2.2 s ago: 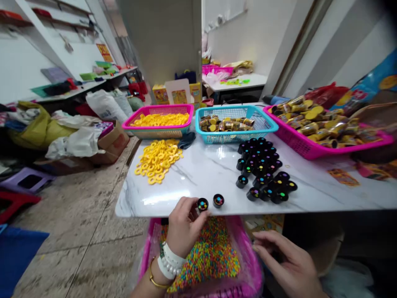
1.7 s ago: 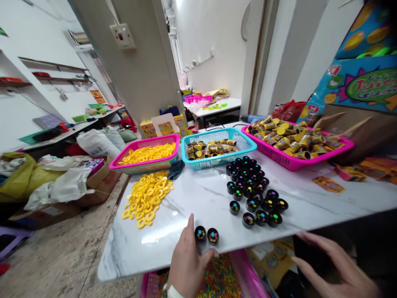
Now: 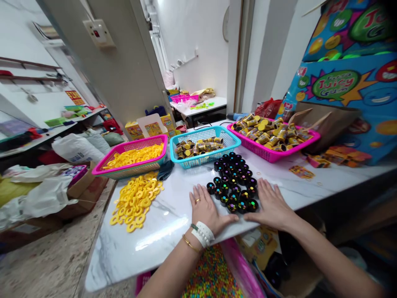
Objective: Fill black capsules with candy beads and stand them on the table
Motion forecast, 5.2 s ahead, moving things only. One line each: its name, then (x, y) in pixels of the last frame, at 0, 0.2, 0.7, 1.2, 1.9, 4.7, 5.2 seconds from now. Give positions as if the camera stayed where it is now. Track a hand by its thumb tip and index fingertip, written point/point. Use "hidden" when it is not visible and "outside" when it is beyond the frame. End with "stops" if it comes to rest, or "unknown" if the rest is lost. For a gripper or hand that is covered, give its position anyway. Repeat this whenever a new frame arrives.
black capsule with blue dot: (211, 189) (210, 185) (209, 180) hidden hidden hidden hidden
left hand: (235, 215)/(203, 187) (233, 210)/(203, 184) (227, 206)/(202, 177) (224, 180)/(210, 161) (216, 177)/(201, 169) unknown
right hand: (245, 214)/(259, 180) (238, 209)/(254, 178) (233, 207)/(255, 181) (235, 203)/(253, 178) (232, 207)/(256, 180) unknown

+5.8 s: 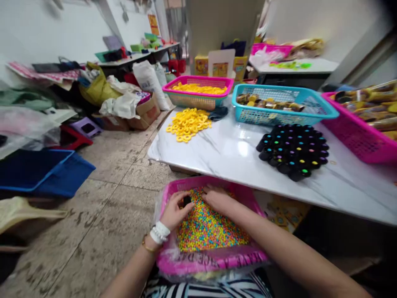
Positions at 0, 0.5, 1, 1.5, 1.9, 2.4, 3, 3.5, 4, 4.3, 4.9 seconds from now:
black capsule with blue dot: (186, 201) (193, 202) (195, 207) (198, 206) (198, 208) (198, 210) (199, 209) (204, 205) (211, 212) (204, 210) (219, 214)
black capsule with blue dot: hidden (218, 201) (223, 201) (229, 201) (240, 205) (216, 208) (233, 217) (321, 170) stops
left hand: (193, 203)/(192, 195) (197, 210)/(196, 194) (196, 215)/(198, 201) (200, 213)/(200, 203) (199, 214)/(200, 204) (200, 217)/(198, 210) (199, 216)/(199, 206) (205, 212)/(206, 202) (211, 220)/(212, 208) (201, 228)/(201, 221) (199, 232)/(198, 225)
right hand: (208, 198)/(205, 201) (220, 208)/(213, 196) (217, 203)/(213, 205) (232, 205)/(225, 198) (239, 212)/(235, 199) (219, 208)/(215, 210) (238, 225)/(231, 213) (325, 177)/(336, 168) (215, 217)/(205, 205) (210, 212)/(203, 208) (223, 217)/(216, 208)

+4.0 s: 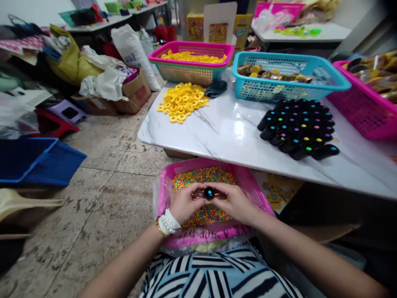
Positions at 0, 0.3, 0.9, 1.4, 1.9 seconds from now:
black capsule with blue dot: (209, 194) (202, 192) (217, 195) (307, 185) (336, 132)
left hand: (210, 202)/(210, 191) (199, 209)/(199, 203) (197, 212)/(196, 207) (200, 196)/(201, 186) (261, 157)/(253, 153)
right hand: (213, 199)/(203, 187) (208, 194)/(201, 191) (221, 199)/(214, 190) (306, 192)/(309, 180) (335, 148)/(344, 132)

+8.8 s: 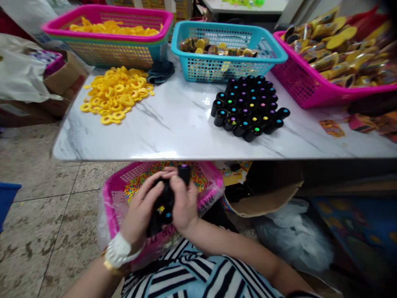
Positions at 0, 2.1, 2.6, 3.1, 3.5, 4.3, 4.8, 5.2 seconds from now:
handful of empty black capsules: (165, 199) (144, 202) (144, 202) (144, 202) hidden hidden hidden hidden
handful of empty black capsules: hidden (263, 187) (296, 191) (144, 212) (122, 212) (127, 212) (121, 207) (121, 207)
black capsule with blue dot: hidden hidden hidden hidden hidden hidden (182, 187) (174, 195)
pink basket of candy beads: (158, 199) (158, 199) (158, 199) (158, 199) (155, 206) (157, 212) stops
left hand: (166, 183)/(169, 174) (269, 177)/(259, 179) (313, 195)/(298, 176) (167, 231)/(162, 189) (108, 231)/(99, 216) (124, 217)/(115, 198) (172, 226)/(163, 210) (187, 221)/(179, 211)
right hand: (174, 177)/(166, 176) (267, 178)/(252, 178) (308, 187)/(275, 175) unknown

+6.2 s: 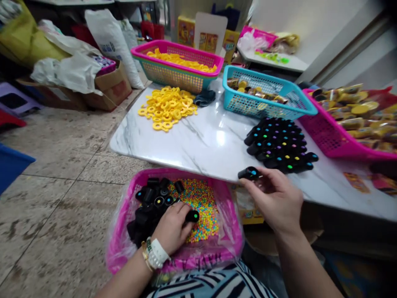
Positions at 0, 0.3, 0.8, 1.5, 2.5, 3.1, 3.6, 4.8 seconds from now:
black capsule with blue dot: (249, 174) (251, 161) stops
black capsule with green dot: (192, 217) (191, 212) (196, 213) (203, 215) (265, 180) (265, 170) stops
black capsule with purple dot: hidden hidden hidden hidden (201, 211) (199, 215) (194, 229) (251, 206)
left hand: (189, 222)/(194, 214) (192, 219)/(192, 210) (192, 203)/(189, 196) (186, 195)/(188, 190) (207, 220)/(206, 206) (204, 205)/(203, 209) (183, 233)/(184, 226) (199, 234)/(200, 223)
right hand: (243, 180)/(248, 171) (244, 174)/(249, 182) (207, 204)/(200, 200) (208, 219)/(201, 211) (258, 185)/(269, 175) (207, 218)/(195, 206) (200, 231)/(195, 233) (250, 212)/(251, 200)

